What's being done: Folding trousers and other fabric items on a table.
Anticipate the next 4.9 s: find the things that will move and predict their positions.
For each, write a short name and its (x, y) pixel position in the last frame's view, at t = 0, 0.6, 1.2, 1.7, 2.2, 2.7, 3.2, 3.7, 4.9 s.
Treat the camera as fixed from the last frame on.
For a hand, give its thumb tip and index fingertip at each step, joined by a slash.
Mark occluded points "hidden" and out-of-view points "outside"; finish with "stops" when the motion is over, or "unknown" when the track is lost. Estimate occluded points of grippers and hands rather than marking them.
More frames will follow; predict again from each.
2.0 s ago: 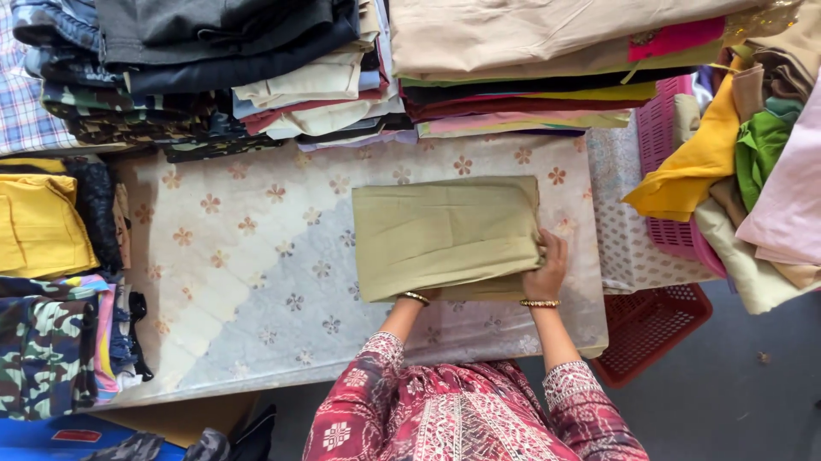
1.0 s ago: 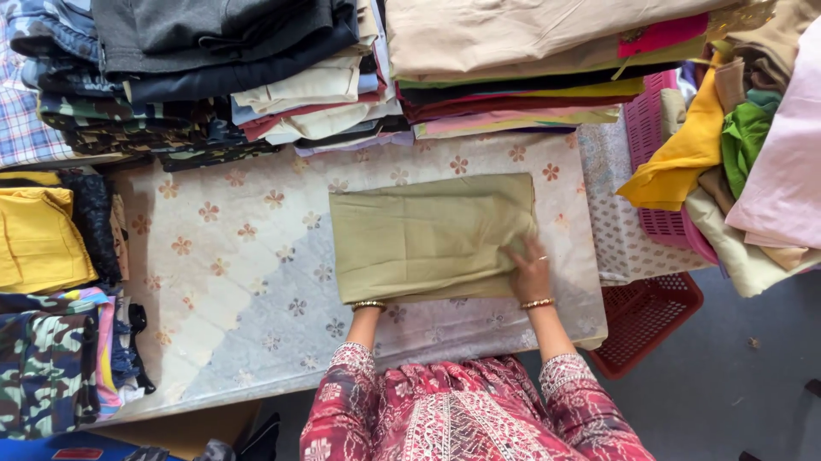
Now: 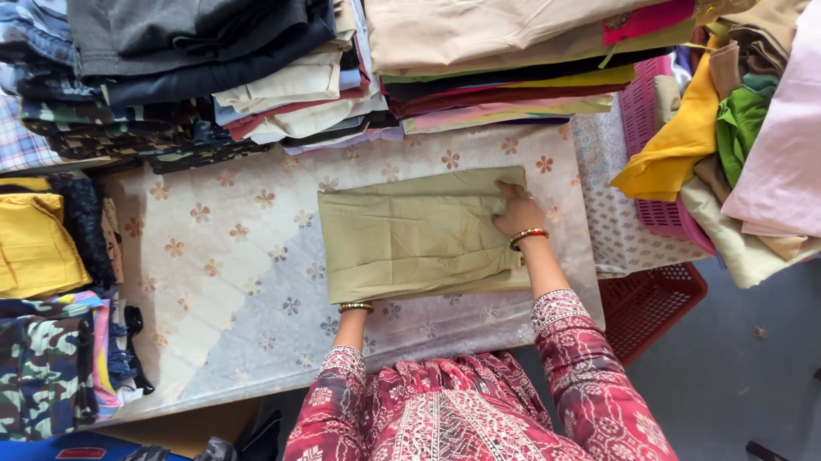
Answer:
olive khaki trousers: (423, 233) (423, 237) (424, 241) (427, 240) (427, 240) (427, 240) (427, 240) (424, 231) outside
left hand: (375, 265)/(365, 250) (377, 265)/(366, 246) (382, 276)/(373, 261) (440, 301)/(448, 294) (370, 254)/(348, 227) (444, 251)/(445, 219) (353, 219)/(331, 194) (336, 229)/(302, 204) outside
right hand: (496, 213)/(497, 179) (509, 231)/(529, 202) (513, 241)/(523, 202) (441, 246)/(439, 217) (481, 240)/(493, 208) (435, 258)/(437, 227) (492, 223)/(501, 197) (501, 224)/(540, 195) outside

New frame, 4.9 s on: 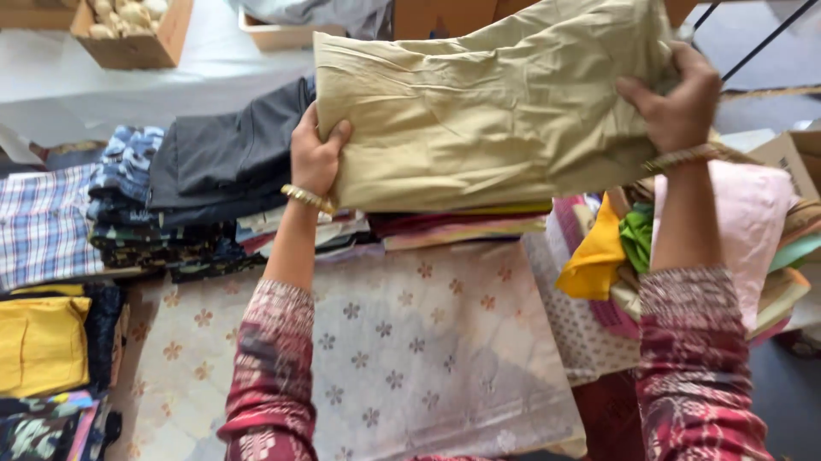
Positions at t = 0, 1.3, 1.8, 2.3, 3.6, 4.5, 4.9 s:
olive khaki trousers: (488, 113) (488, 151) stops
light pink drawstring trousers: (731, 230) (731, 230) (708, 248) hidden (393, 347) (374, 357) (365, 365)
left hand: (349, 123)/(343, 101) (398, 248)/(392, 214) (398, 368)/(393, 348) (365, 375)/(360, 353) (365, 374)/(370, 355) (383, 406)/(396, 374) (333, 368)/(341, 364)
right hand: (620, 86)/(648, 65) (695, 231)/(713, 219) (722, 301)/(758, 306) unknown

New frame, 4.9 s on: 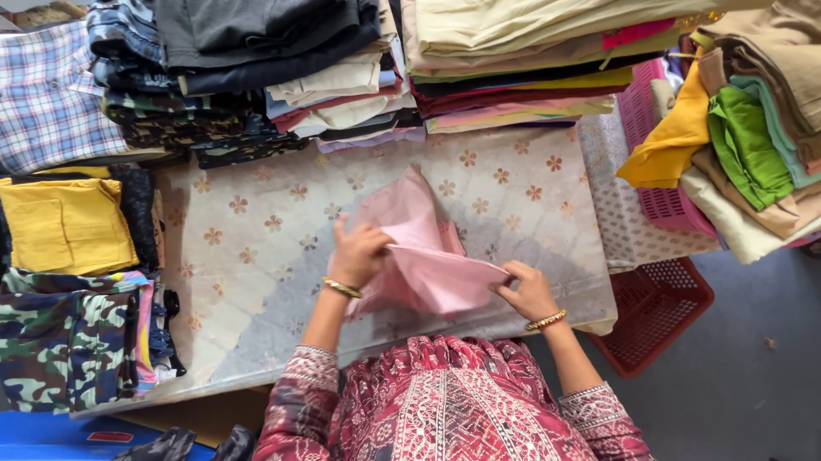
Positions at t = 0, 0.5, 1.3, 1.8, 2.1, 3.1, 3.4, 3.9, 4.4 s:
light pink drawstring trousers: (413, 250) (390, 249) (386, 246) (335, 268) (272, 279) (371, 240) (377, 249) (367, 248) (357, 242)
left hand: (383, 252)/(392, 248) (403, 283)/(403, 272) (385, 249)/(393, 252) (172, 266)/(202, 267) (26, 298)/(100, 301) (6, 262)/(46, 270) (44, 258)/(71, 282) (16, 332)/(55, 342) outside
right hand: (491, 287)/(496, 278) (419, 285)/(424, 280) (405, 314)/(401, 298) (405, 309)/(406, 291) (407, 321)/(404, 301) (594, 232)/(593, 227) (552, 284)/(549, 280) (462, 222)/(441, 200) (598, 125)/(597, 124)

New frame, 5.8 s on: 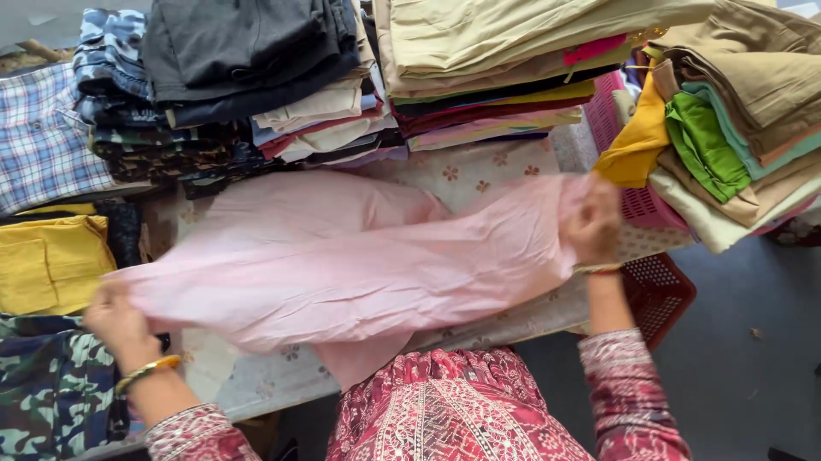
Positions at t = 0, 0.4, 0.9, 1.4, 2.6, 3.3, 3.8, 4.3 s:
light pink drawstring trousers: (359, 266) (419, 255) (443, 262) (470, 266) (463, 220) (462, 262) (570, 240) (475, 182)
left hand: (119, 276)/(127, 285) (403, 326)/(399, 286) (412, 329)/(423, 294) (450, 329)/(458, 306) (163, 218)/(181, 219) (370, 300)/(378, 270) (342, 275)/(340, 253) (265, 137)/(237, 113)
right hand: (573, 210)/(583, 180) (418, 323)/(413, 275) (583, 273)/(577, 258) (484, 335)/(475, 267) (739, 103)/(725, 104) (487, 200)/(494, 191) unknown

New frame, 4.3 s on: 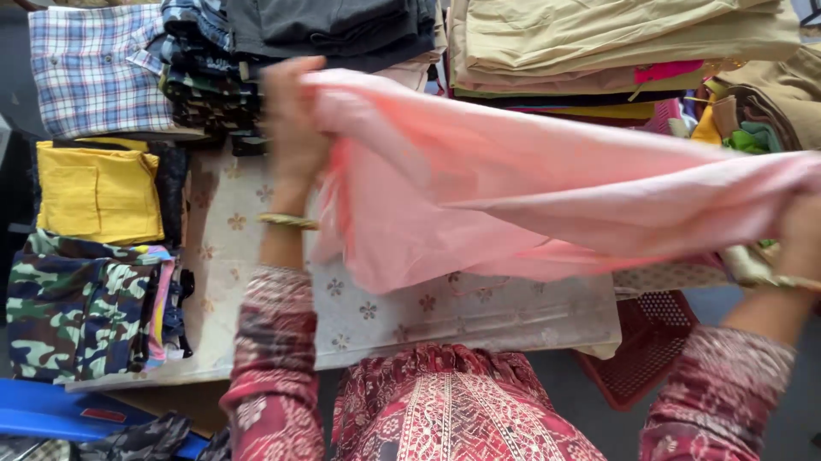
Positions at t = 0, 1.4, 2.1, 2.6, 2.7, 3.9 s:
light pink drawstring trousers: (526, 192) (483, 237) (485, 240) (485, 245) (484, 244) (470, 246)
left hand: (330, 112)/(309, 84) (245, 289)/(255, 236) (367, 328)/(371, 327) (379, 281)/(386, 270) (377, 286)/(388, 265) (402, 297)/(398, 282)

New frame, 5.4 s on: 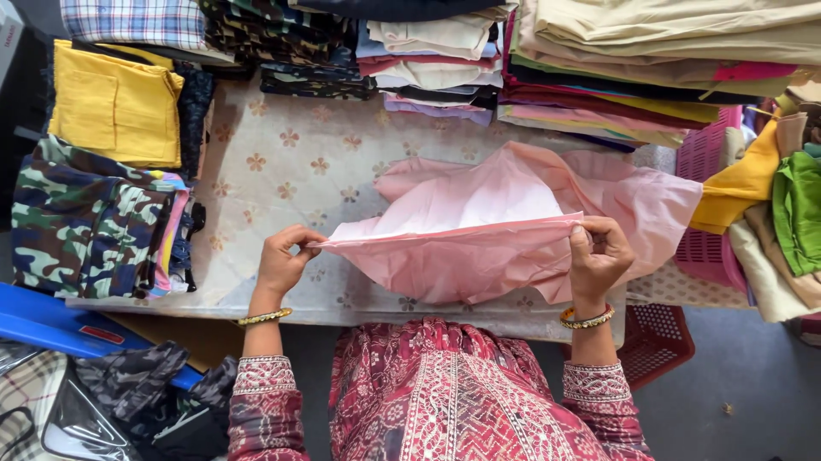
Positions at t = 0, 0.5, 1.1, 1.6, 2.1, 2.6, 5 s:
light pink drawstring trousers: (513, 224) (516, 228) (511, 227) (518, 229) (410, 218) (386, 214) (457, 234)
left hand: (318, 248)/(322, 238) (339, 245)/(345, 237) (310, 238)/(318, 233) (420, 257)/(429, 247) (223, 206)/(232, 210) (176, 200)/(179, 199) (211, 227)/(207, 222)
right hand: (576, 225)/(580, 226) (518, 228)/(522, 222) (538, 226)/(538, 220) (434, 270)/(435, 250) (541, 262)/(534, 248) (527, 256)/(541, 241) unknown

